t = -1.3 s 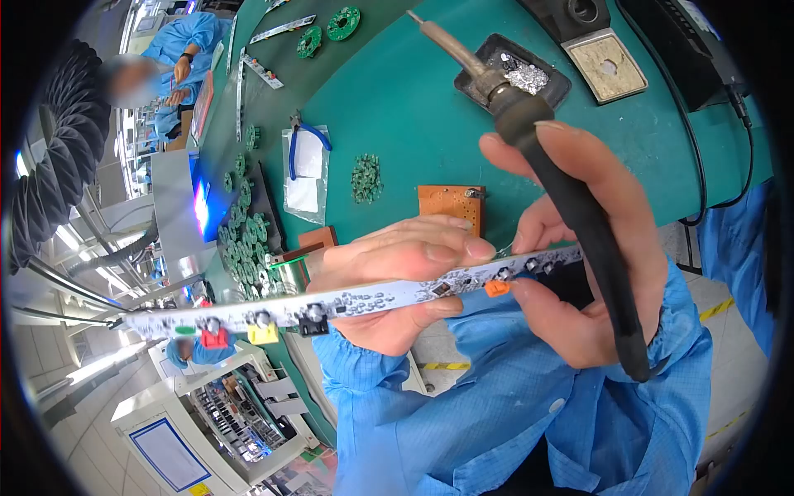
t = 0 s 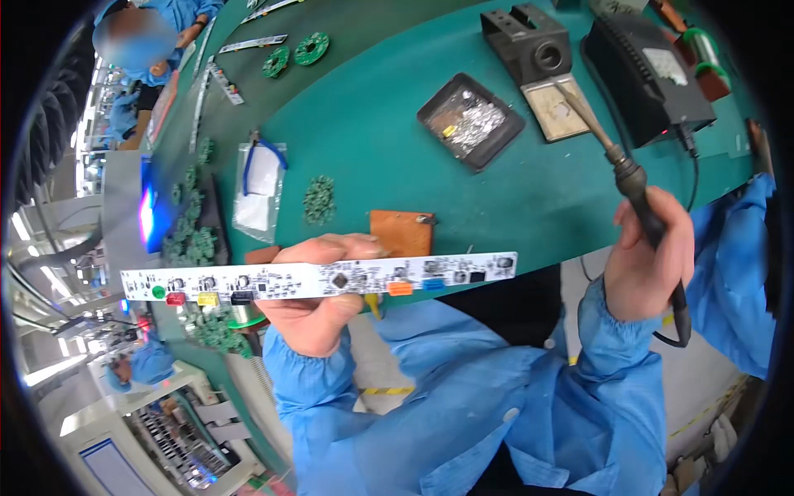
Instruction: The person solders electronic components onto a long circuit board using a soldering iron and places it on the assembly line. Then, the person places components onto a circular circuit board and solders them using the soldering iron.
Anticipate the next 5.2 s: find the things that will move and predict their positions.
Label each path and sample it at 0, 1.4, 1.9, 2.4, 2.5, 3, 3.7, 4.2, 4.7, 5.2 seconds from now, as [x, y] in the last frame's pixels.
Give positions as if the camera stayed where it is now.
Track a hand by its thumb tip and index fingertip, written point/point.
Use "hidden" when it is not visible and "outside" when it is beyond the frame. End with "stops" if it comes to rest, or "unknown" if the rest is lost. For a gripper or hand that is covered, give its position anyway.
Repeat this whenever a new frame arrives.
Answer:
long white circuit board with colored connectors: [323, 280] [414, 237] [414, 237] [414, 237] [414, 237] [414, 237] [414, 237] [426, 252] stops
soldering iron with black handle: [635, 192] [601, 118] stops
metal tweezers: hidden hidden hidden hidden hidden [438, 349] [494, 256] [487, 234] [487, 231] [489, 238]
left hand: [360, 303]/[335, 248] [463, 284]/[492, 238] [464, 270]/[476, 241] unknown
right hand: [673, 237]/[641, 187] [280, 449]/[304, 443] [256, 465]/[261, 462] unknown

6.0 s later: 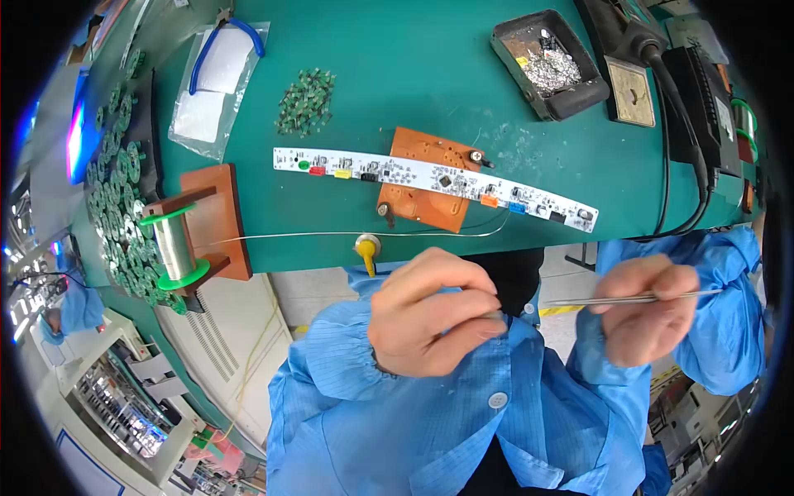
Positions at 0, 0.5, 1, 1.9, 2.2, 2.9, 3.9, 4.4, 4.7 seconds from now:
long white circuit board with colored connectors: [432, 177] [432, 177] [432, 177] [432, 177] [432, 177] [432, 177] [432, 177] [412, 174] [394, 165]
metal tweezers: [630, 299] [583, 325] [565, 311] outside outside outside hidden hidden hidden
left hand: [495, 319]/[487, 303] [499, 346]/[494, 325] [501, 335]/[487, 315] [473, 299]/[466, 295] [472, 286]/[464, 283] [475, 291]/[466, 285] [466, 311]/[454, 316] [475, 337]/[465, 347] [477, 357]/[483, 341]
right hand: [676, 313]/[659, 277] [631, 328]/[617, 299] [594, 320]/[570, 296] outside outside outside [280, 494]/[251, 485] [536, 234]/[544, 199] [558, 264]/[577, 239]

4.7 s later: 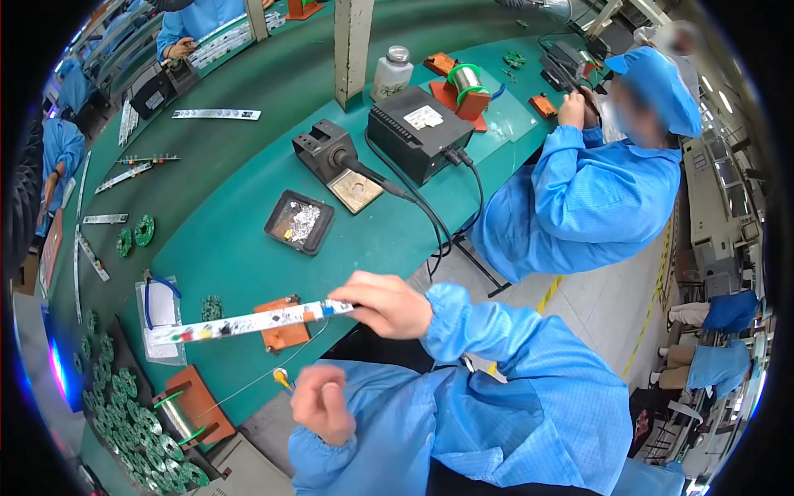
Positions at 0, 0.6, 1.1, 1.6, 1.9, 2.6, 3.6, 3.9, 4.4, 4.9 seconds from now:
long white circuit board with colored connectors: [254, 322] [215, 311] [237, 228] [245, 209] [248, 209] [248, 207] [245, 211] [244, 211] [239, 214] [237, 214]
soldering iron with black handle: [377, 180] [377, 180] [371, 168] [353, 249] [354, 254] [342, 264] [336, 268] [337, 266] [332, 273] [333, 272]
left hand: [334, 382]/[336, 374] [254, 325]/[247, 293] [242, 232]/[256, 222] [247, 209]/[264, 204] [250, 203]/[271, 200] [260, 195]/[277, 197] [258, 198]/[275, 200] [260, 198]/[276, 197] [255, 203]/[273, 198] [254, 202]/[276, 196]
right hand: [349, 315]/[333, 298] [410, 200]/[392, 188] [362, 161]/[358, 149] [362, 270]/[357, 240] [360, 270]/[357, 240] [348, 276]/[344, 258] [344, 283]/[340, 259] stops

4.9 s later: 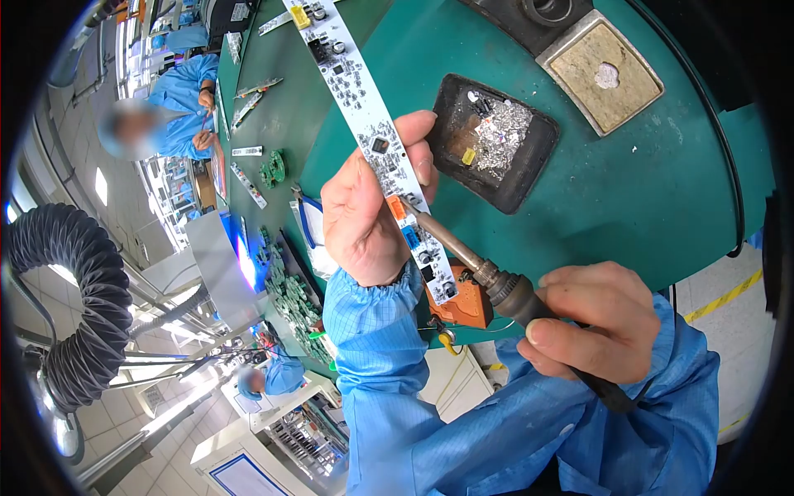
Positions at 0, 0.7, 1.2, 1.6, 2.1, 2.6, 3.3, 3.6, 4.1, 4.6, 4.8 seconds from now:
long white circuit board with colored connectors: [373, 128] [374, 127] [376, 121] [374, 123] [375, 104] [369, 72] [375, 70] [369, 77] [356, 92] stops
soldering iron with black handle: [521, 305] [523, 304] [530, 306] [530, 306] [565, 312] [565, 306] [556, 293] [537, 291] [523, 298] [526, 298] [515, 300]
left hand: [344, 167]/[413, 112] [347, 166]/[416, 111] [344, 163]/[416, 108] [341, 164]/[414, 110] [351, 138]/[400, 97] [335, 106]/[409, 74] [339, 97]/[411, 79] [329, 102]/[401, 83] [313, 117]/[390, 95] stops
right hand: [531, 342]/[527, 329] [535, 343]/[530, 330] [540, 343]/[535, 333] [540, 343]/[536, 333] [556, 349]/[574, 336] [571, 355]/[582, 341] [565, 337]/[583, 319] [543, 340]/[566, 316] [521, 347]/[555, 318] [536, 339]/[555, 317] [517, 349]/[546, 320]

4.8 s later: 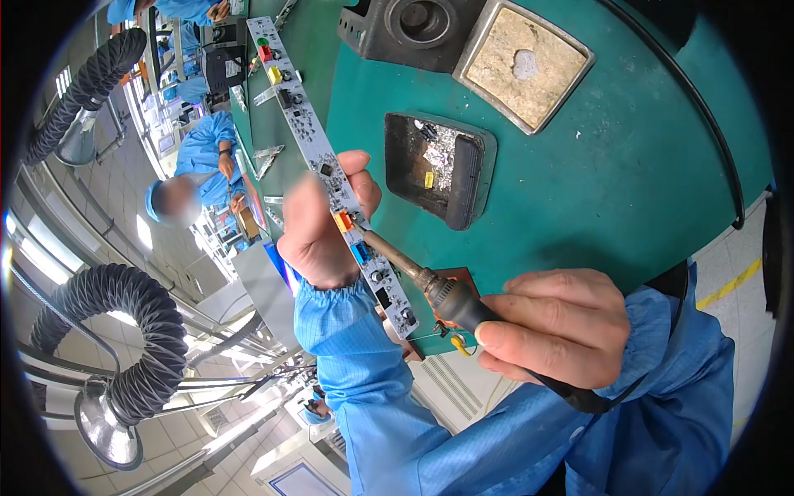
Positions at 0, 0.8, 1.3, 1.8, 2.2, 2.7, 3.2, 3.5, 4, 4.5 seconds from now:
long white circuit board with colored connectors: [320, 157] [318, 158] [317, 158] [317, 157] [312, 164] [306, 173] [322, 294] [358, 349] [385, 360] [386, 350]
soldering iron with black handle: [468, 310] [467, 309] [469, 309] [472, 308] [471, 309] [531, 269] [499, 340] [442, 404] [458, 365] [461, 360]
right hand: [482, 353]/[487, 328] [482, 354]/[488, 329] [485, 349]/[490, 328] [485, 348]/[492, 328] [494, 344]/[491, 326] [551, 300]/[538, 284] [508, 379]/[488, 353] [463, 413]/[430, 425] [482, 362]/[430, 408] [482, 359]/[429, 407]

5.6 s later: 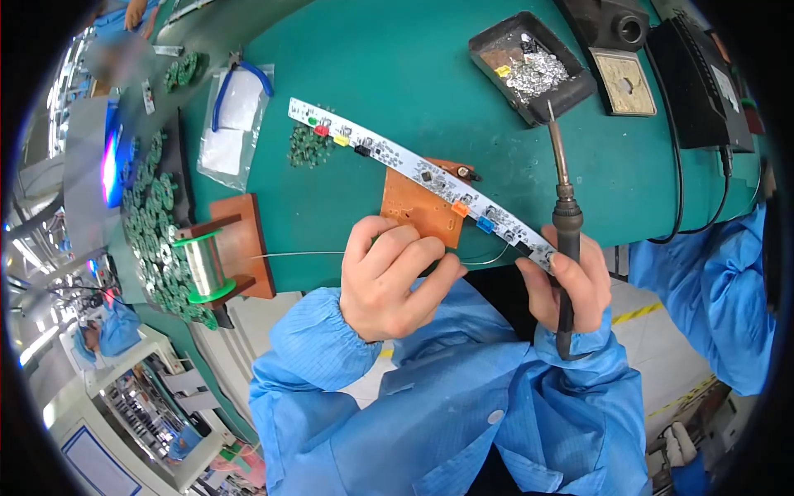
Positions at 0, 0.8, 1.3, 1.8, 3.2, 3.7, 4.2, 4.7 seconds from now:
soldering iron with black handle: [568, 229] [566, 263] [642, 222] [613, 221] [547, 270] [546, 269] [545, 270] [572, 251]
strand of solder wire: [329, 253] [358, 258] [342, 278] [343, 260] [358, 253] stops
left hand: [440, 271]/[449, 256] [501, 338]/[499, 319] [476, 325]/[476, 312] [437, 254]/[417, 263] [453, 240]/[438, 251] [453, 239]/[438, 250] [459, 232]/[440, 242] [457, 232]/[439, 244]
right hand: [519, 261]/[555, 249] [509, 325]/[546, 326] [587, 318]/[651, 297] [622, 331]/[639, 233] [540, 316]/[554, 289] [538, 313]/[550, 289] [538, 315]/[547, 293] [576, 311]/[589, 271]

